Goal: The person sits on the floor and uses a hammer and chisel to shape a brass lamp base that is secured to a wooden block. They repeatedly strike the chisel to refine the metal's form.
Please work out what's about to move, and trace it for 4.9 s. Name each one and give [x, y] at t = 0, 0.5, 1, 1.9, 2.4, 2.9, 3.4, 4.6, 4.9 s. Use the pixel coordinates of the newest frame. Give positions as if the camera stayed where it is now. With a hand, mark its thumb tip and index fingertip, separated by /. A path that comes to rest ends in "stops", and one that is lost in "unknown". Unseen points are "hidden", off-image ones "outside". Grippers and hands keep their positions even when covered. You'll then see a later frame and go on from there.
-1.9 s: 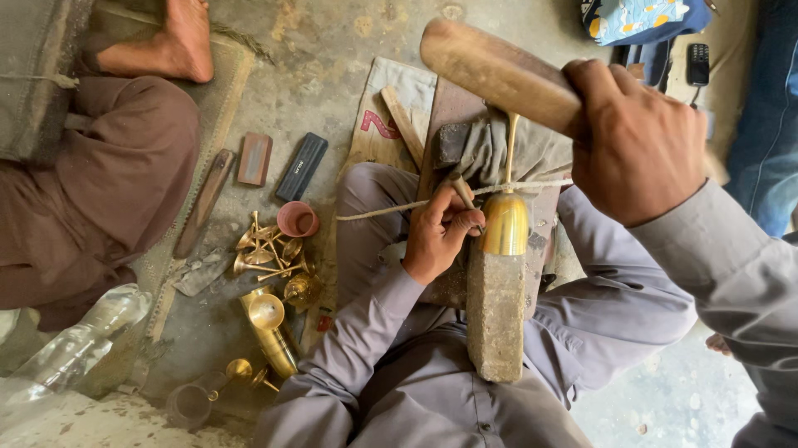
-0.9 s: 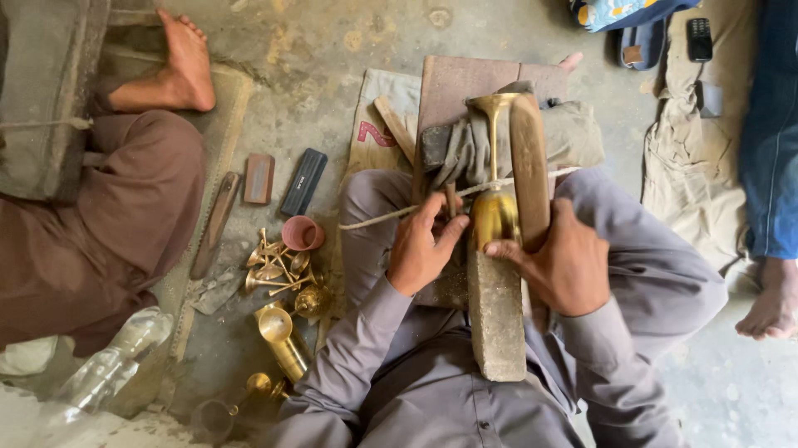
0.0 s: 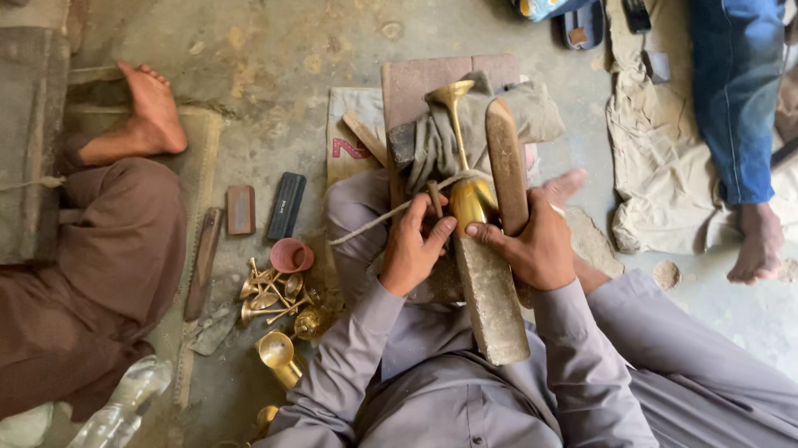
wooden mallet stick: [511, 202] [534, 183] [639, 147] [659, 146] [677, 132] [638, 101] [649, 116] [616, 114] [590, 104]
small chisel: [436, 205] [433, 183] [500, 139] [516, 154] [506, 155] [479, 165] [487, 166] [469, 177] [465, 180]
long-stemmed brass goblet: [466, 177] [472, 160] [481, 149] stops
left hand: [453, 218]/[443, 204] [456, 194]/[441, 179] [509, 163]/[495, 136] [515, 175]/[514, 146] [511, 176]/[503, 150] [495, 177]/[476, 162] [495, 186]/[493, 153] [487, 191]/[482, 166] [482, 188]/[466, 177]
right hand: [471, 233]/[518, 205] [504, 215]/[527, 192] [631, 173]/[643, 125] [651, 165]/[663, 126] [651, 154]/[666, 108] [641, 108]/[626, 66] [654, 142]/[633, 91] [621, 131]/[592, 91] [606, 118]/[574, 74]

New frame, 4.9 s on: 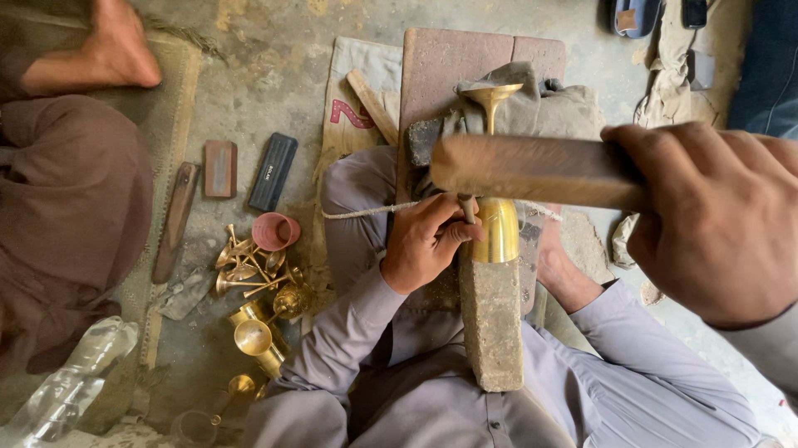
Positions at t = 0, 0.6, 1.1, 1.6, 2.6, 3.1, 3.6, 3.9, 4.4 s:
wooden mallet stick: [642, 177] [584, 135] [599, 163] [692, 149] [649, 62] [650, 48] [650, 60] [652, 74] [666, 119]
small chisel: [469, 214] [456, 207] [444, 218] [440, 179] [451, 181] [451, 177] [454, 177] [463, 183] [482, 182]
left hand: [486, 228]/[471, 210] [479, 224]/[462, 217] [467, 227]/[452, 221] [463, 190]/[442, 176] [477, 182]/[450, 182] [479, 183]/[452, 183] [484, 187]/[457, 193] [492, 189]/[465, 188] [502, 204]/[481, 190]
right hand: [656, 197]/[634, 135] [593, 144]/[583, 115] [554, 142]/[558, 119] [720, 158]/[699, 109] [628, 61]/[624, 60] [604, 52]/[610, 46] [630, 42]/[624, 27] [654, 68]/[641, 47] [680, 113]/[661, 89]

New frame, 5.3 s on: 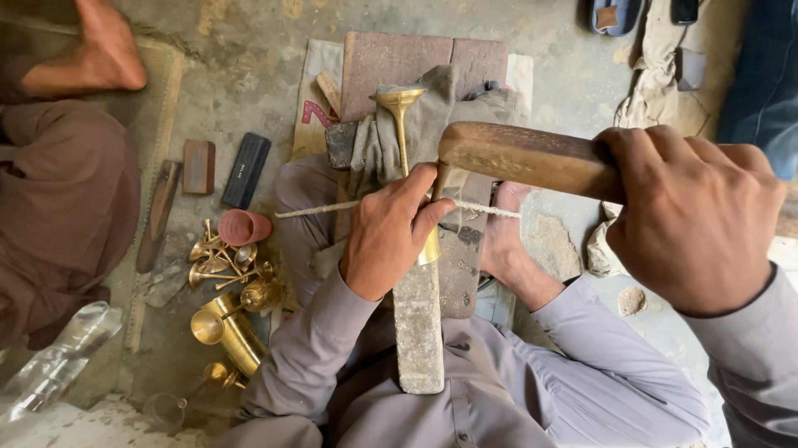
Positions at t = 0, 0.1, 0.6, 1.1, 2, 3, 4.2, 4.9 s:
wooden mallet stick: [623, 172] [631, 177] [583, 221] [470, 220] [579, 175] [561, 160] [614, 174] [637, 193]
small chisel: [440, 184] [441, 179] [388, 183] [382, 223] [395, 208] hidden [444, 193] [463, 199]
left hand: [451, 201]/[432, 175] [453, 201]/[435, 170] [414, 190]/[397, 174] [400, 235]/[392, 217] [423, 212]/[406, 205] [431, 202]/[419, 195] [457, 207]/[449, 175] [470, 221]/[461, 192]
right hand: [633, 178]/[627, 144] [633, 180]/[626, 143] [583, 226]/[575, 194] [418, 255]/[471, 215] [582, 199]/[567, 105] [573, 166]/[544, 100] [619, 185]/[606, 130] [629, 207]/[632, 156]

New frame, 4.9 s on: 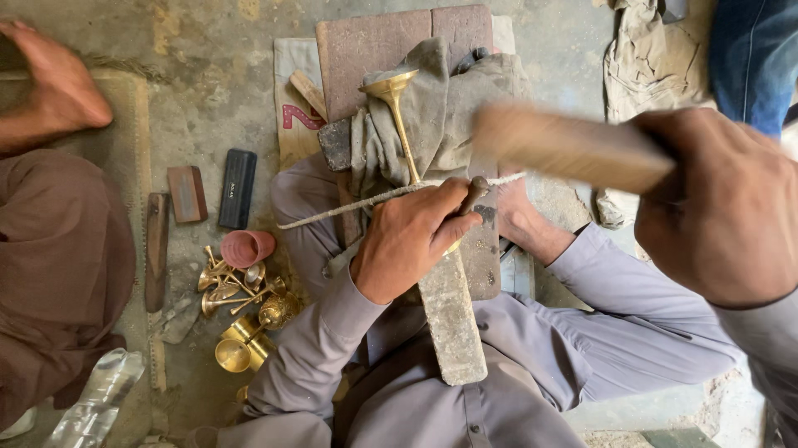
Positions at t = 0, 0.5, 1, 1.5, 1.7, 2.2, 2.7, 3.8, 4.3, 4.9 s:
wooden mallet stick: [661, 168] [695, 224] [706, 205] [434, 91] [406, 88] [398, 102] [436, 110] [528, 127] [612, 101] [575, 161]
small chisel: [470, 199] [418, 189] [378, 191] [387, 190] [380, 198] [378, 200] [385, 200] [400, 203] [417, 185] hidden
left hand: [481, 221]/[467, 192] [442, 197]/[432, 186] [393, 197]/[378, 176] [407, 196]/[396, 185] [400, 201]/[387, 192] [398, 201]/[386, 199] [407, 206]/[396, 206] [423, 210]/[411, 204] [436, 201]/[419, 193] [434, 216]/[418, 214]
right hand: [653, 183]/[651, 128] [694, 234]/[694, 176] [689, 228]/[695, 156] [419, 79]/[413, 70] [351, 105]/[377, 94] [331, 103]/[352, 90] [423, 113]/[429, 87] [538, 151]/[507, 72] [635, 144]/[592, 103] [588, 144]/[548, 117]

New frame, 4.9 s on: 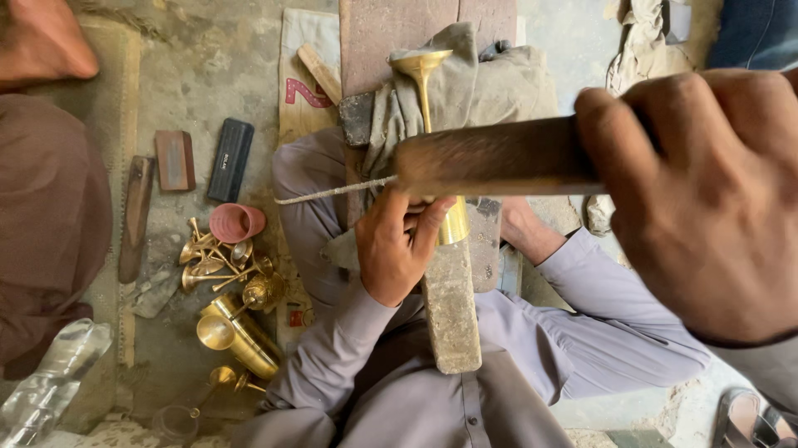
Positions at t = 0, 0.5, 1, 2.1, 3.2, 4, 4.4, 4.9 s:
wooden mallet stick: [617, 152] [623, 175] [635, 160] [675, 164] [656, 308] [678, 254] [663, 141] [689, 163]
small chisel: hidden hidden hidden hidden [307, 235] [452, 182] [465, 175] [503, 175]
left hand: [445, 203]/[426, 200] [442, 214]/[426, 200] [463, 203]/[444, 191] [488, 198]/[473, 174] [332, 239]/[317, 235] [470, 203]/[450, 164] [481, 197]/[459, 165] [499, 205]/[508, 147]
right hand: [631, 136]/[598, 104] [617, 175]/[604, 125] [654, 176]/[635, 119] [682, 178]/[668, 137] [623, 316]/[654, 319] [629, 268]/[667, 245] [647, 163]/[663, 105] [662, 180]/[670, 134]

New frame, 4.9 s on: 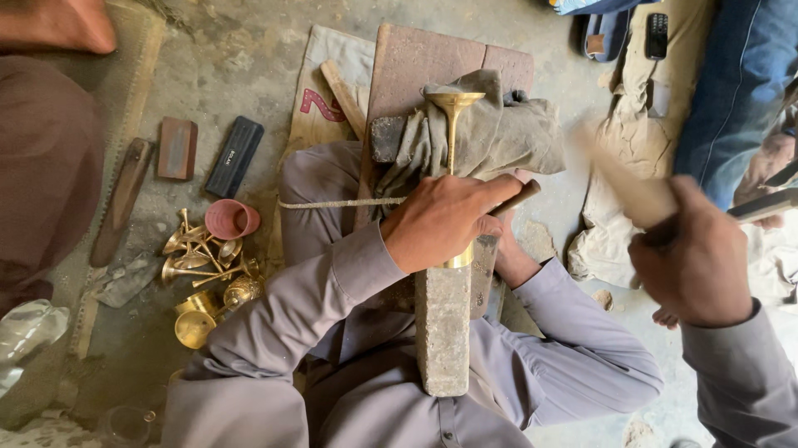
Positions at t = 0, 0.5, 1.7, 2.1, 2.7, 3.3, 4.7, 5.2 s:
wooden mallet stick: [667, 218] [650, 245] [684, 245] [674, 255] [528, 254] [508, 245] [551, 134] [548, 129]
small chisel: [511, 203] [529, 209] [510, 225] [511, 225] [400, 211] [408, 200] [423, 195] [421, 197]
long-stemmed brass goblet: [450, 184] [450, 184] [450, 184] [450, 184] [462, 196] [460, 191] [445, 192] [445, 192]
left hand: [503, 229]/[520, 177] [501, 218]/[528, 194] [493, 236]/[515, 213] [494, 238]/[516, 212] [421, 220]/[409, 205] [432, 214]/[417, 199] [447, 209]/[428, 203] [443, 210]/[426, 202]
right hand: [644, 229]/[654, 190] [625, 255]/[635, 230] [635, 251]/[655, 221] [639, 257]/[662, 222] [491, 271]/[529, 259] [475, 267]/[498, 236] [565, 134]/[538, 87] [576, 146]/[549, 104]

